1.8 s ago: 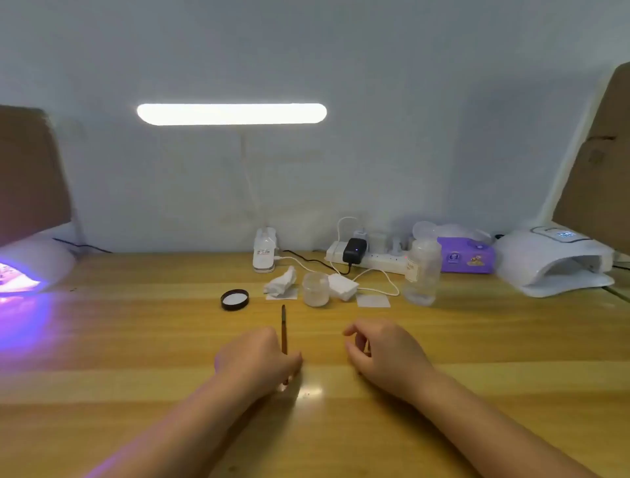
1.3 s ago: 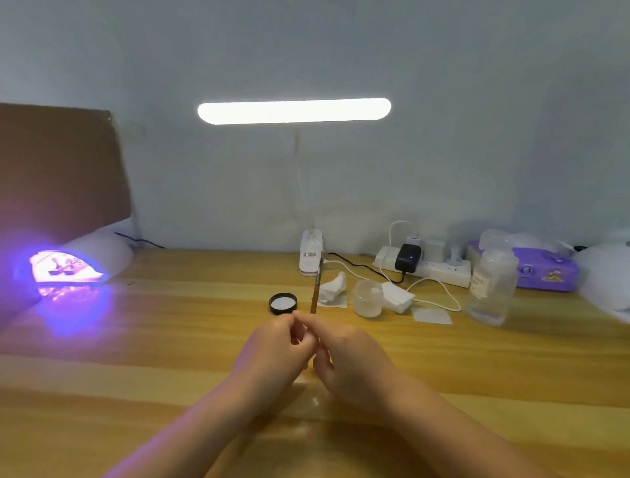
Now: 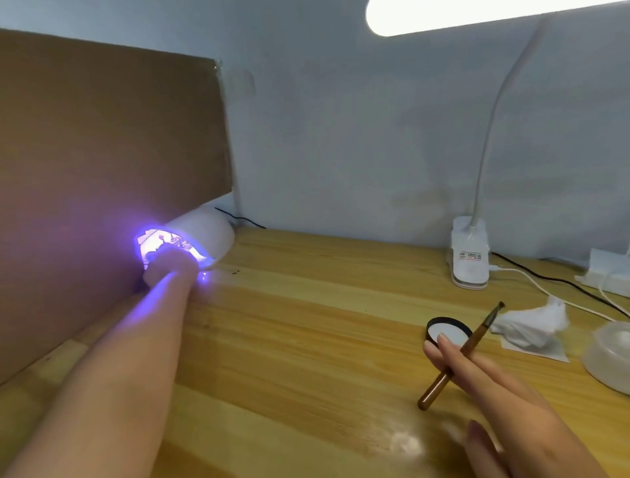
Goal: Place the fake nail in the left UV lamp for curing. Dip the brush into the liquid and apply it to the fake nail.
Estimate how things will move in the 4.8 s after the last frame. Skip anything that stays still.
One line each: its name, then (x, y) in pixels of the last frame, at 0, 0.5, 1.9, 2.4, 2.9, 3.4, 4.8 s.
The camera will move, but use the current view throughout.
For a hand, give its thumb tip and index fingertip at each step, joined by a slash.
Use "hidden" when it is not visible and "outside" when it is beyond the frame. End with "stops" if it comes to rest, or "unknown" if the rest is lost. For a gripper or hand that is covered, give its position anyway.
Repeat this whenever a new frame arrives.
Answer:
brown nail brush: (470, 347) (463, 350) outside outside outside outside outside
wooden holder with fake nails: (171, 244) (174, 248) outside outside outside outside outside
left hand: (182, 255)/(168, 256) (190, 252)/(176, 259) outside outside/(612, 407) outside outside outside

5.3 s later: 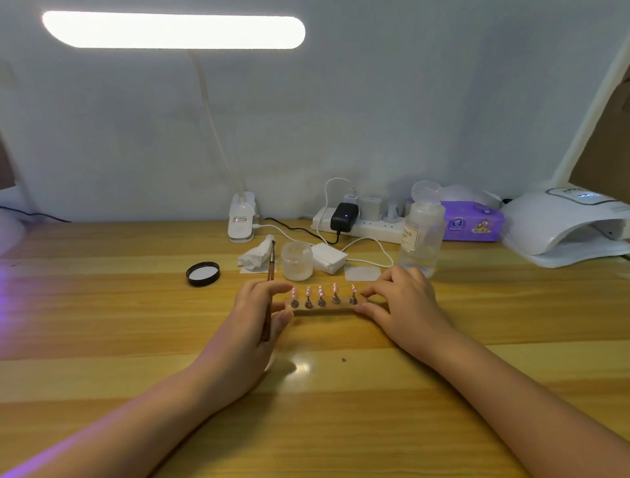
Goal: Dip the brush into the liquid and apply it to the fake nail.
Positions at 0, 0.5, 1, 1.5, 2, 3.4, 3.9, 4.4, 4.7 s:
brown nail brush: (269, 291) (269, 294) (246, 220) (266, 197) (281, 219) (277, 219) (272, 219) (273, 222) (262, 218)
left hand: (289, 314)/(298, 289) (291, 318)/(298, 296) (250, 220)/(265, 217) (269, 180)/(277, 200) (294, 208)/(286, 219) (287, 205)/(281, 220) (280, 205)/(277, 218) (281, 209)/(279, 221) (266, 202)/(273, 221)

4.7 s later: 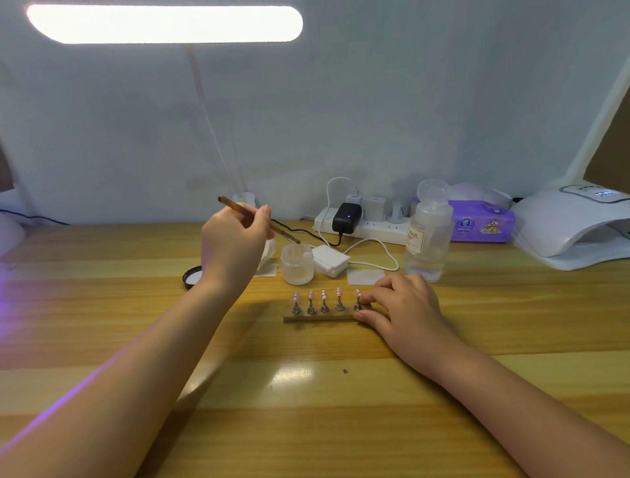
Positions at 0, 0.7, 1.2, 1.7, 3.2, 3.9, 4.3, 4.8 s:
brown nail brush: (260, 220) (269, 208) (263, 286) (277, 291) (292, 308) (279, 312) (286, 332) (293, 338)
wooden holder with fake nails: (325, 314) (331, 313) (332, 312) (332, 313) (344, 311) stops
pink fake nail on metal stand: (296, 303) (302, 304) (303, 301) (304, 303) (327, 319) (355, 308) (353, 299) (352, 293)
left hand: (264, 203)/(272, 223) (281, 201)/(283, 204) (285, 283)/(292, 276) (281, 311)/(300, 284) (320, 331)/(313, 293) (307, 312)/(304, 297) (305, 319)/(317, 301) (310, 322)/(330, 305)
right hand: (352, 306)/(352, 289) (356, 306)/(359, 290) (359, 308)/(360, 292) (361, 309)/(362, 290) (323, 314)/(325, 319) (352, 318)/(352, 316) (352, 303)/(352, 305) (348, 294)/(347, 294)

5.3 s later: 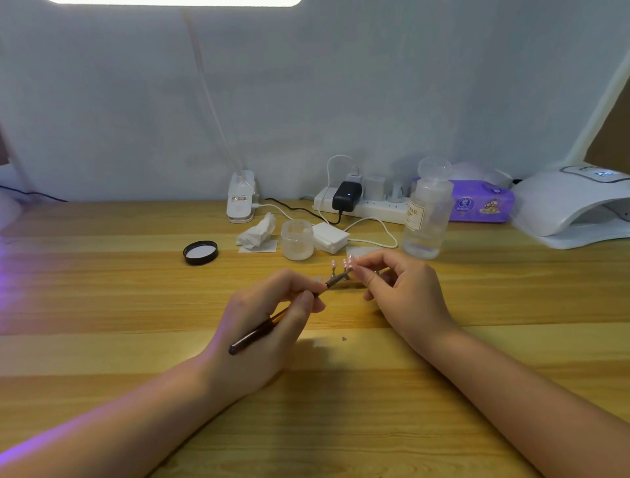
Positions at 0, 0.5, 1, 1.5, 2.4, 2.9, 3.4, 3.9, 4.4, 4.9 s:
brown nail brush: (290, 310) (288, 309) (290, 307) (293, 307) (293, 312) (290, 308) (282, 294) (291, 304) (285, 293) (285, 299)
left hand: (308, 293)/(325, 287) (307, 290)/(326, 283) (307, 291)/(324, 284) (310, 292)/(327, 281) (312, 296)/(330, 288) (306, 290)/(327, 285) (300, 278)/(316, 267) (306, 284)/(326, 280) (299, 277)/(315, 270) (301, 281)/(320, 274)

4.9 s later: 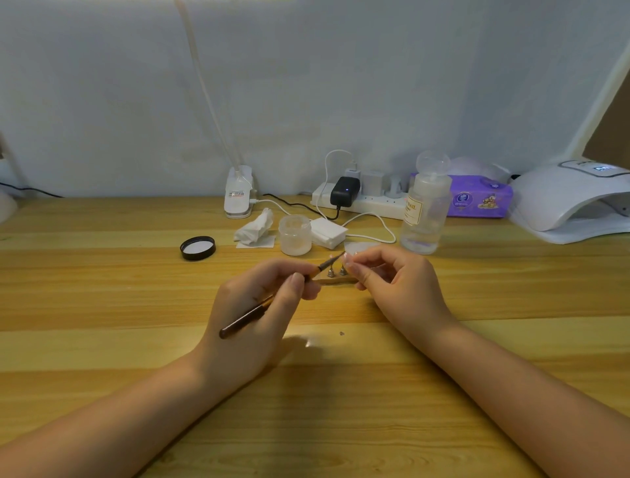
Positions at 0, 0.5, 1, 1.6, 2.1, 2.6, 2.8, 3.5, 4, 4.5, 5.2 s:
left hand: (298, 275)/(317, 269) (303, 285)/(322, 280) (306, 287)/(325, 283) (304, 287)/(323, 283) (304, 282)/(320, 275) (313, 282)/(329, 271) (315, 284)/(323, 260) (315, 283)/(327, 265) (305, 280)/(321, 273) stops

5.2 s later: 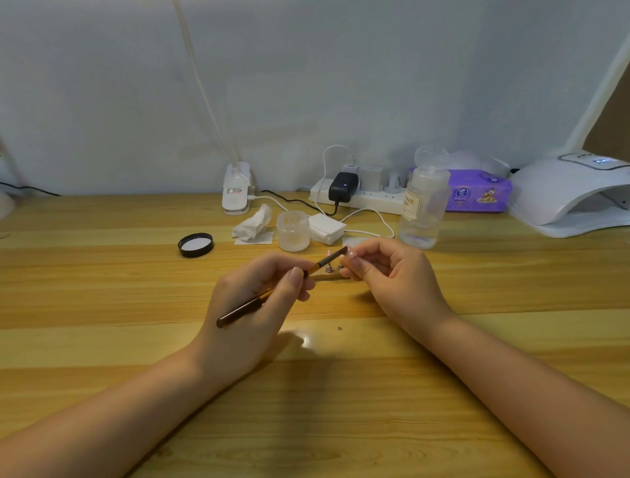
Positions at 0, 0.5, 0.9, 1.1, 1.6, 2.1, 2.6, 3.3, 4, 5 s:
brown nail brush: (282, 286) (283, 289) (283, 289) (281, 285) (285, 298) (292, 299) (284, 305) (292, 266) (290, 289) (291, 291)
left hand: (299, 271)/(316, 266) (304, 275)/(318, 266) (302, 272)/(316, 266) (296, 272)/(312, 263) (303, 280)/(321, 274) (315, 286)/(326, 274) (308, 287)/(322, 281) (318, 296)/(321, 248) (311, 277)/(324, 258) (310, 280)/(326, 261)

